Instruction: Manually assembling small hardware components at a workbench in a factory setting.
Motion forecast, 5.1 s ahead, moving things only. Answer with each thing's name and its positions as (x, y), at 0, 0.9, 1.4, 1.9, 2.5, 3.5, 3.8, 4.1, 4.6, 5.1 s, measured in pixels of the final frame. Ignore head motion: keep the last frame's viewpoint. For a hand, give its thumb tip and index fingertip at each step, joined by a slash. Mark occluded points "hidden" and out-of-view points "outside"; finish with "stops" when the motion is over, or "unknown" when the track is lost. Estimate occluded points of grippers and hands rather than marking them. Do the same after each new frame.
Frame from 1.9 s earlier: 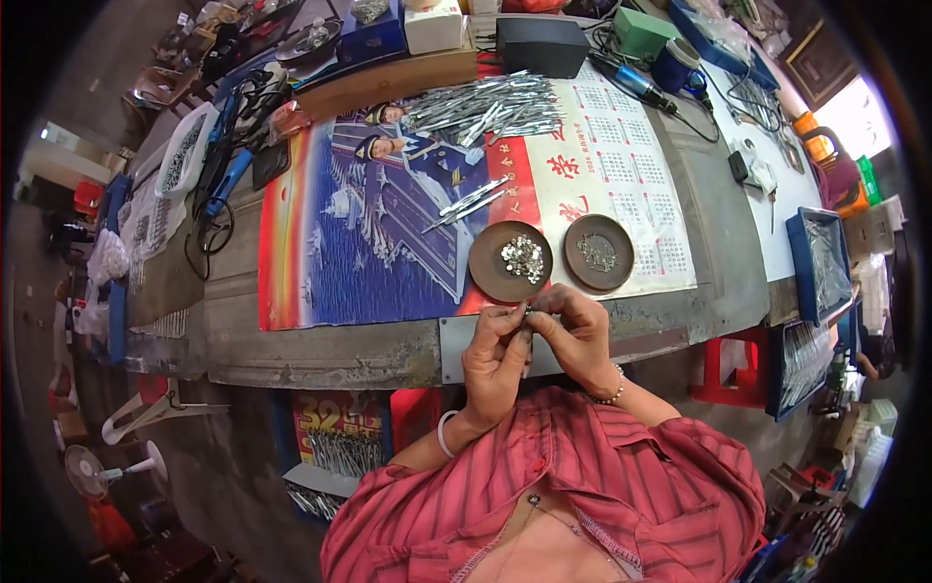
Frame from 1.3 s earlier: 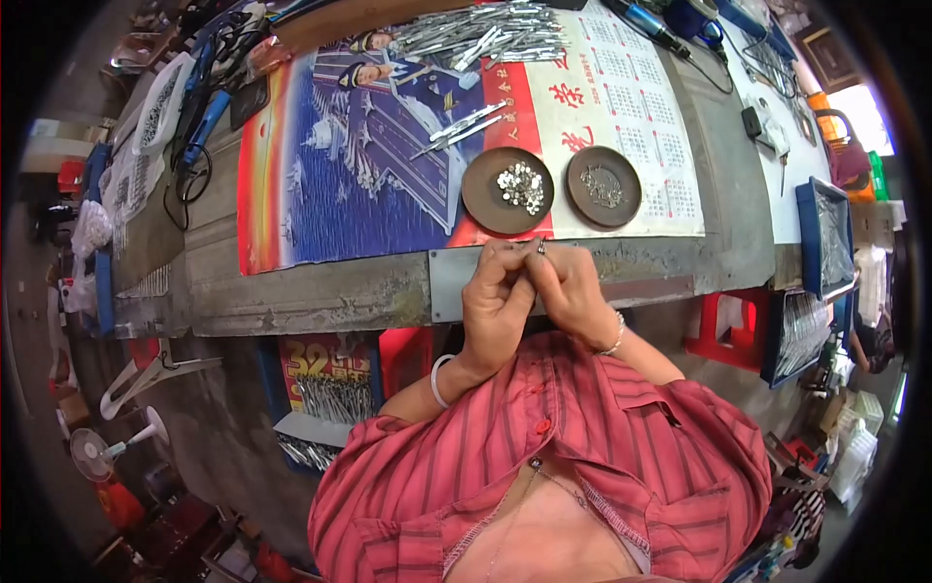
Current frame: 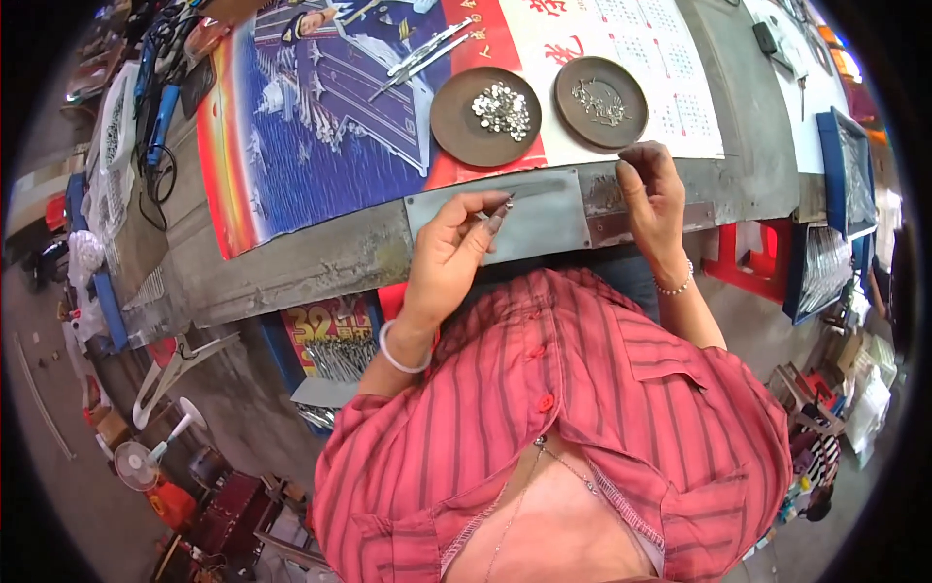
slim silver metal compass leg: (499, 211) (556, 190) (539, 207) (529, 205) (519, 206) (502, 202) (519, 201) (521, 215) (323, 319) hidden
left hand: (496, 221)/(503, 198) (520, 203)/(544, 189) (531, 220)/(541, 190) (527, 231)/(526, 195) (515, 229)/(505, 192) (502, 229)/(489, 185) (513, 227)/(509, 182) (511, 230)/(513, 189) (326, 326)/(319, 314) (318, 355)/(313, 351)
right hand: (616, 166)/(627, 157) (612, 192)/(620, 192) (559, 219)/(567, 209) (529, 209)/(538, 199) (519, 181)/(522, 194) (505, 220)/(515, 209) (528, 191)/(528, 196) (528, 200)/(531, 189) (466, 239)/(473, 234) (461, 268)/(464, 256)

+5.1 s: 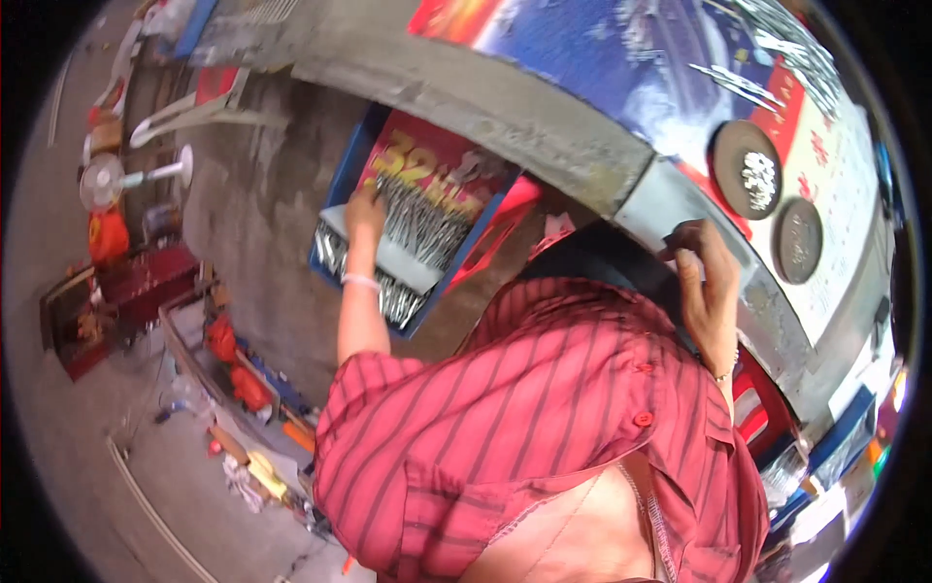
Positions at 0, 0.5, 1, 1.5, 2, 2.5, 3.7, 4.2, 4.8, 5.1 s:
slim silver metal compass leg: hidden hidden hidden (745, 80) (765, 96) hidden (732, 274) (737, 270) (746, 268) (753, 280)
left hand: (378, 196)/(375, 188) (631, 99)/(644, 91) (720, 82)/(722, 75) (730, 89)/(723, 73) (739, 92)/(741, 86) (743, 158)/(748, 155) (729, 274)/(731, 274) (732, 270)/(736, 269) (741, 271)/(743, 266) (743, 279)/(752, 270)
right hand: (675, 252)/(676, 244) (754, 289)/(757, 287) (739, 287)/(747, 288) (737, 281)/(745, 285) (738, 281)/(746, 284) (735, 279)/(744, 283) (786, 251)/(793, 255) (812, 247)/(813, 248) (819, 253)/(816, 250) (801, 271)/(797, 269)

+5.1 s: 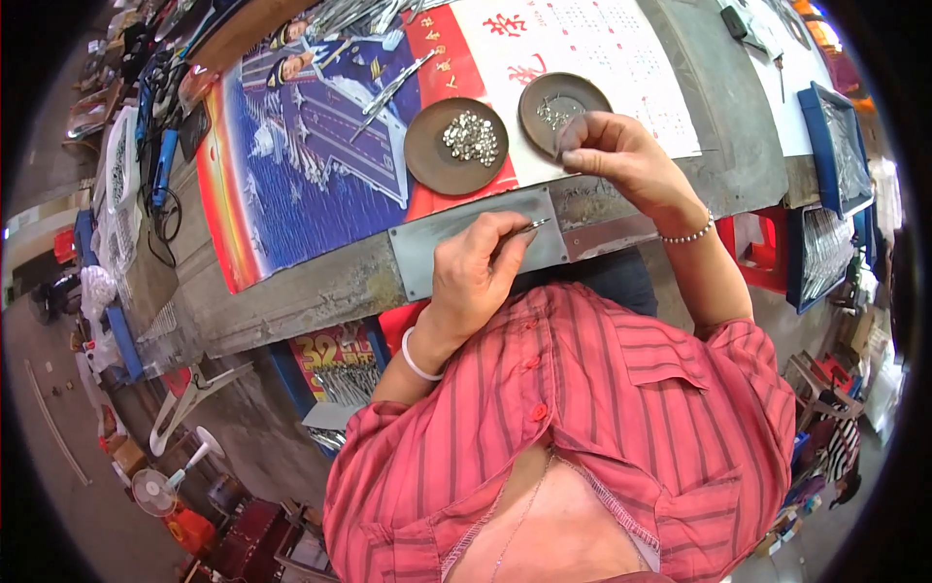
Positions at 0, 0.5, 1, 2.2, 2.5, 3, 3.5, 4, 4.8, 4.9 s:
slim silver metal compass leg: (530, 226) (527, 229) (525, 230) (519, 238) (520, 240) (510, 238) (516, 254) (483, 228) (440, 226) (440, 225)
tiny metal screw: (559, 156) (533, 225) (528, 226) hidden hidden hidden hidden hidden hidden hidden
left hand: (521, 237)/(518, 224) (514, 247)/(519, 233) (510, 242)/(513, 233) (507, 249)/(500, 246) (507, 259)/(503, 253) (504, 254)/(491, 255) (503, 278)/(498, 268) (472, 241)/(473, 223) (439, 237)/(439, 218) (439, 235)/(440, 217)
right hand: (568, 156)/(569, 156) (533, 215)/(537, 220) (526, 220)/(538, 220) (538, 243)/(529, 226) (540, 243)/(541, 235) (530, 246)/(531, 235) (533, 264)/(534, 252) (514, 191)/(517, 179) (486, 184)/(490, 174) (487, 190)/(489, 178)

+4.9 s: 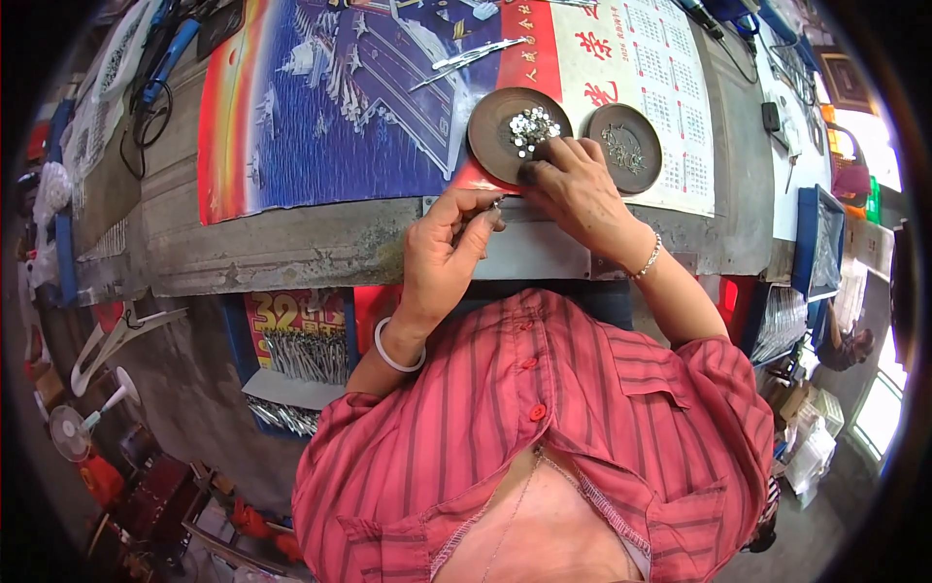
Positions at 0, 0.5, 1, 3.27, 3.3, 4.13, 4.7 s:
slim silver metal compass leg: (494, 207) (520, 207) (552, 225) (557, 229) (556, 236) (535, 250) (553, 260)
small round silver nut: hidden (528, 211) (559, 220) (563, 225) (561, 233) hidden hidden
left hand: (490, 217)/(495, 199) (513, 217)/(520, 191) (544, 245)/(550, 216) (551, 258)/(558, 230) (549, 257)/(555, 229) (522, 238)/(540, 222) (542, 249)/(566, 238)
right hand: (536, 187)/(542, 177) (539, 224)/(547, 211) (562, 225)/(566, 212) (559, 217)/(609, 166) (568, 210)/(621, 160) (593, 202)/(605, 186) (578, 224)/(572, 225)

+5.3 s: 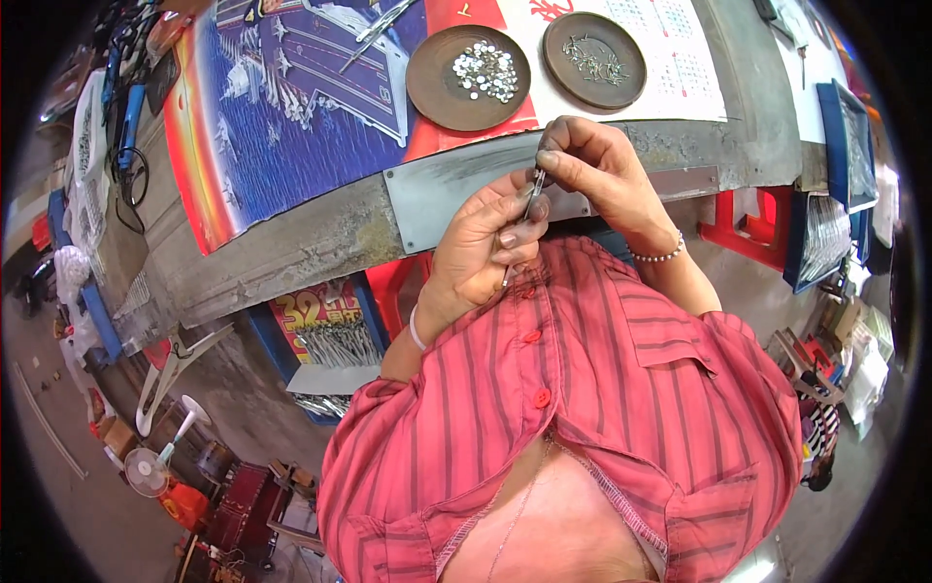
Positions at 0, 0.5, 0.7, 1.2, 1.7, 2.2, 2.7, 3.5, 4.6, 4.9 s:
slim silver metal compass leg: (532, 198) (495, 176) (519, 168) (510, 163) (539, 153) (540, 171) (525, 175) (508, 167) (507, 169) (510, 175)
left hand: (516, 194)/(538, 178) (489, 188)/(501, 166) (516, 180)/(526, 157) (487, 182)/(503, 166) (509, 169)/(530, 157) (536, 197)/(544, 157) (522, 201)/(510, 155) (510, 199)/(498, 156) (508, 198)/(495, 150) (502, 203)/(495, 157)
right hand: (543, 161)/(549, 166) (612, 139)/(606, 143) (626, 157)/(629, 157) (611, 165)/(621, 165) (608, 164)/(615, 165) (549, 189)/(557, 173) (522, 165)/(526, 165) (508, 164)/(517, 157) (519, 157)/(516, 162) (510, 177)/(513, 159)

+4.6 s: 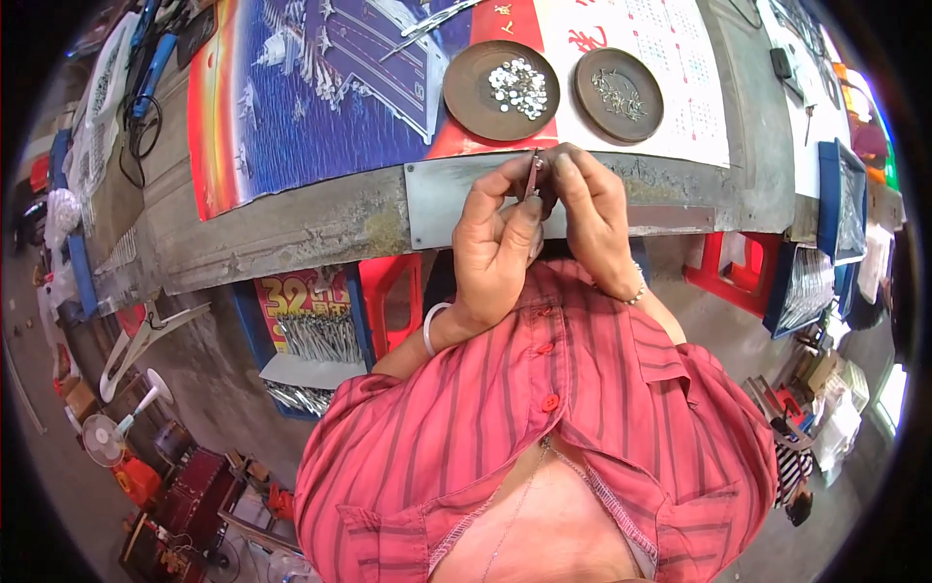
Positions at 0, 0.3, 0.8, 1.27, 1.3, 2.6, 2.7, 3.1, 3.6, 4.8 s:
slim silver metal compass leg: (532, 178) (534, 183) (318, 276) (283, 329) (283, 329) hidden hidden hidden hidden hidden
slim silver metal compass leg: (431, 25) (431, 25) (431, 25) (431, 25) (431, 25) (431, 25) (431, 25) (431, 25) (477, 13) (441, 16)
left hand: (529, 205)/(525, 158) (523, 209)/(523, 164) (323, 281)/(317, 268) (295, 335)/(290, 328) (293, 332)/(286, 326) (446, 225)/(455, 216) (434, 216)/(443, 204) (378, 72)/(382, 58) (463, 23)/(445, 14) (426, 177)/(417, 163)
right hand: (545, 168)/(539, 174) (533, 186)/(539, 170) (494, 198)/(494, 197) (467, 229)/(475, 221) (476, 224)/(483, 217) (589, 182)/(601, 172) (606, 185)/(616, 173) (612, 178)/(617, 177) (613, 176)/(617, 177) (621, 101)/(631, 94)

